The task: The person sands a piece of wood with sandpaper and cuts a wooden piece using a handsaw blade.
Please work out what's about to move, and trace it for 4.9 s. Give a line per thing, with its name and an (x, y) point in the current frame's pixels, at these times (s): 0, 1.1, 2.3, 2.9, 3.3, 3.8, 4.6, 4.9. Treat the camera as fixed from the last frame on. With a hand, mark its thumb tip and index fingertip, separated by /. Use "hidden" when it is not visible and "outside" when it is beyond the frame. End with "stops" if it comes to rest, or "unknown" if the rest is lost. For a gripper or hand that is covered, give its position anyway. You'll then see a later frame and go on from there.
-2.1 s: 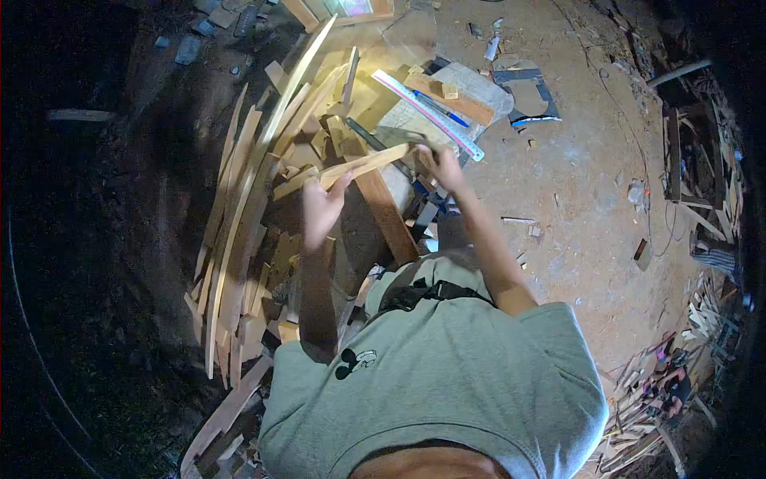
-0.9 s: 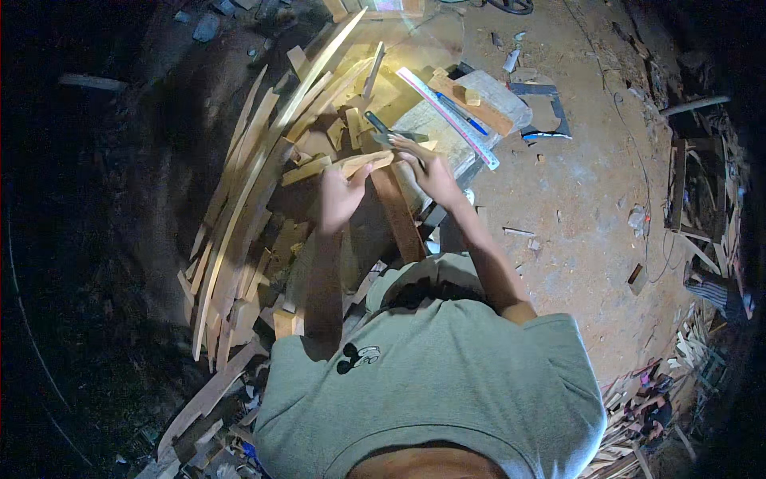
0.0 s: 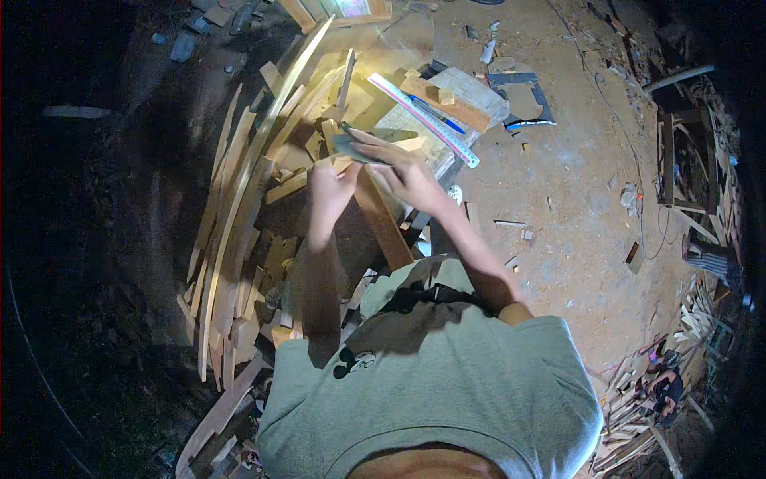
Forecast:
thin curved wooden strip: (378, 153) (372, 152) (403, 141) (387, 148) (383, 152) (374, 154) (374, 146) (384, 149)
dark sandpaper sheet: (356, 146) (401, 147) (409, 144) (354, 149) (339, 158) (405, 142) (361, 134) (327, 157)
left hand: (357, 161)/(358, 155) (316, 158)/(299, 136) (371, 158)/(363, 128) (370, 159)/(371, 154) (356, 165)/(357, 160) (359, 160)/(355, 153) (357, 156)/(353, 152) (351, 159)/(353, 154)
right hand: (375, 166)/(362, 146) (384, 156)/(386, 148) (406, 150)/(405, 143) (377, 167)/(366, 141) (357, 182)/(342, 155) (405, 156)/(399, 135) (384, 160)/(373, 141) (353, 175)/(334, 157)

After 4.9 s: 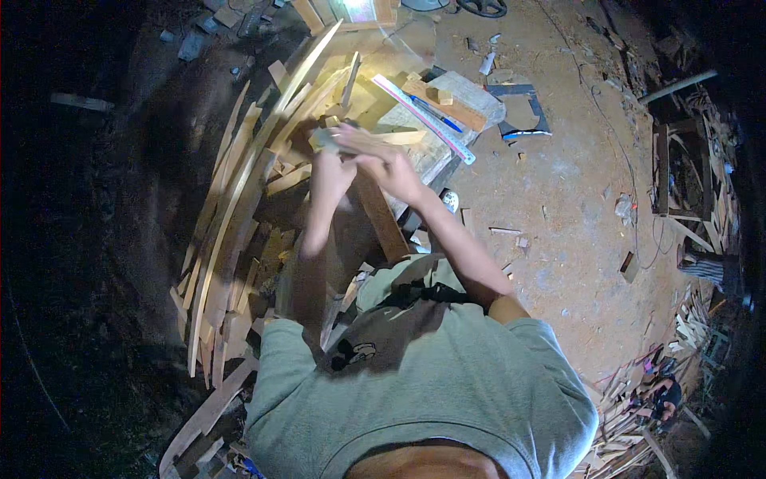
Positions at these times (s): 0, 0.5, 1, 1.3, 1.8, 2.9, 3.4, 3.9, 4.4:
thin curved wooden strip: (385, 140) (393, 138) (386, 133) (390, 133) (365, 135) (379, 135) (383, 127) (389, 128) (374, 130)
dark sandpaper sheet: (333, 140) (349, 132) (397, 121) (347, 130) (412, 130) (398, 123) (422, 133) (354, 109) (373, 119)
left hand: (354, 147)/(356, 144) (358, 142)/(359, 136) (366, 135)/(365, 133) (352, 148)/(349, 148) (347, 138)/(347, 136) (352, 134)/(351, 131) (363, 125)/(363, 121) (361, 126)/(361, 121) (354, 132)/(352, 127)
right hand: (356, 159)/(339, 140) (361, 153)/(350, 133) (405, 141)/(394, 126) (377, 147)/(363, 135) (412, 137)/(404, 128) (401, 139)/(395, 121) (417, 136)/(416, 128) (374, 135)/(367, 113) (389, 139)/(382, 123)

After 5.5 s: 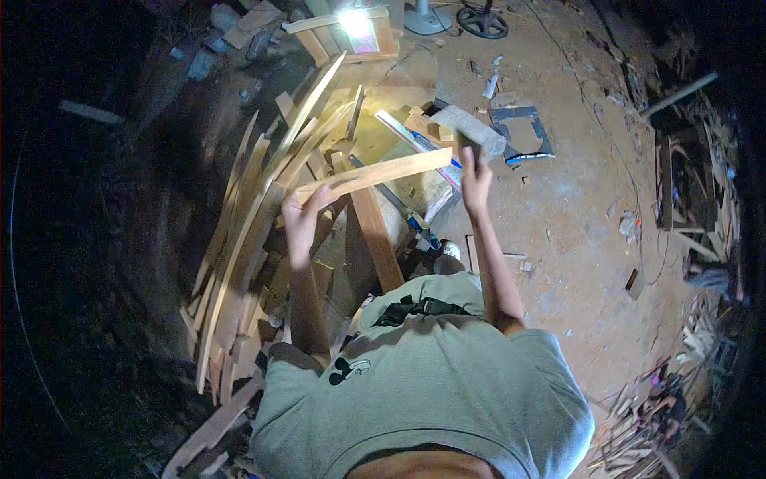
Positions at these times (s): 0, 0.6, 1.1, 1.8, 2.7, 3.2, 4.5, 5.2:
dark sandpaper sheet: (466, 146) (475, 137) (505, 140) (512, 140) (419, 158) (384, 165) (354, 168) (402, 156)
left hand: (323, 189)/(325, 183) (310, 223)/(306, 211) (296, 202)/(298, 183) (302, 204)/(310, 189) (339, 187)/(342, 179) (350, 176)/(350, 171) (346, 179)/(345, 176) (344, 182)/(343, 178)
right hand: (466, 153)/(467, 148) (490, 140)/(478, 135) (529, 145)/(514, 137) (535, 142)/(521, 133) (417, 168)/(407, 146) (393, 185)/(384, 170) (386, 185)/(377, 169) (404, 171)/(396, 157)

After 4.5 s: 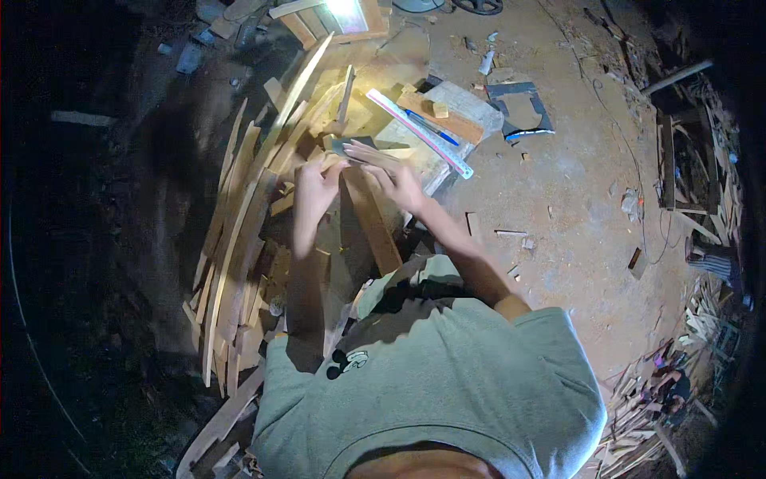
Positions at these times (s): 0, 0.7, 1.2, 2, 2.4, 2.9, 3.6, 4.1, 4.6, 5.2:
thin curved wooden strip: (373, 157) (361, 158) (362, 158) (368, 161) (382, 163) (391, 171) (368, 161) (359, 163) (370, 163) (367, 165)
dark sandpaper sheet: (348, 150) (398, 135) (360, 143) (365, 144) (396, 151) (407, 148) (411, 141) (369, 145) (321, 167) (412, 148)
left hand: (341, 161)/(340, 158) (339, 164)/(338, 160) (343, 163)/(344, 158) (356, 168)/(358, 161) (378, 172)/(379, 165) (383, 174)/(387, 166) (352, 168)/(349, 166) (340, 170)/(340, 167) (345, 172)/(346, 168) (350, 171)/(353, 166)
right hand: (383, 166)/(373, 149) (401, 151)/(392, 137) (382, 162)/(368, 143) (384, 158)/(378, 142) (398, 170)/(397, 158) (412, 162)/(413, 162) (411, 148)/(405, 133) (378, 166)/(364, 155) (351, 183)/(334, 170) (410, 163)/(401, 151)

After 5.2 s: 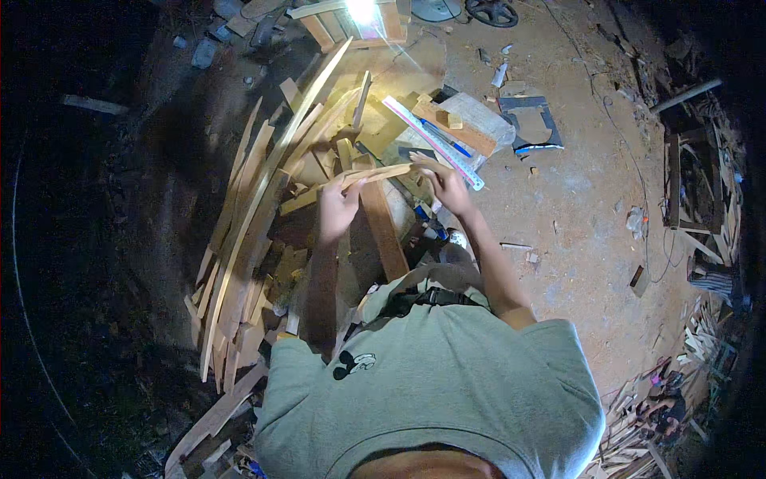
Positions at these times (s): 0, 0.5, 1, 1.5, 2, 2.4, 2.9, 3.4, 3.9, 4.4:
thin curved wooden strip: (376, 174) (375, 173) (368, 174) (371, 136) (401, 146) (407, 143) (415, 125) (417, 150) (375, 168) (376, 173)
dark sandpaper sheet: (420, 158) (403, 154) (383, 158) (496, 132) (454, 166) (445, 172) (538, 150) (552, 143) (468, 143) (402, 155)
left hand: (359, 179)/(362, 174) (357, 180)/(358, 174) (354, 178)/(354, 174) (310, 184)/(308, 172) (323, 204)/(322, 194) (328, 201)/(329, 193) (303, 178)/(305, 150) (344, 182)/(351, 174) (351, 172)/(350, 170) (366, 177)/(366, 176)
right hand: (418, 173)/(409, 160) (406, 177)/(398, 162) (401, 174)/(394, 159) (503, 138)/(492, 145) (465, 179)/(476, 120) (455, 186)/(453, 136) (537, 160)/(546, 142) (570, 161)/(570, 144) (471, 143)/(466, 135) (395, 175)/(387, 159)

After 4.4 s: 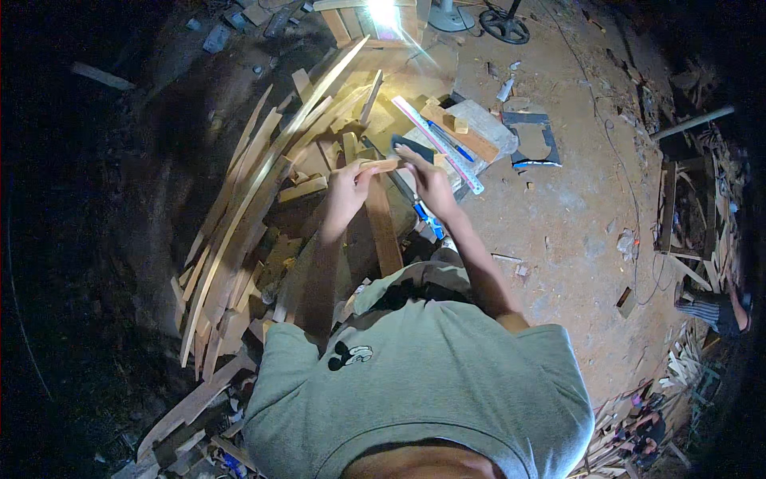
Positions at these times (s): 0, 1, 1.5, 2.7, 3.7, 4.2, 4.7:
thin curved wooden strip: (383, 165) (412, 159) (394, 158) (391, 167) (391, 155) (406, 154) (396, 153)
dark sandpaper sheet: (412, 150) (389, 153) (433, 149) (409, 149) (410, 144) (380, 138) (410, 138)
left hand: (373, 169)/(373, 168) (369, 166)/(373, 161) (369, 165)/(370, 159) (381, 170)/(383, 167) (376, 157)/(376, 158) (377, 156)/(374, 154) (375, 155)/(375, 151)
right hand: (403, 168)/(397, 152) (398, 173)/(391, 157) (427, 161)/(421, 148) (409, 174)/(398, 156) (409, 168)/(400, 150) (401, 163)/(387, 150) (419, 160)/(411, 145)

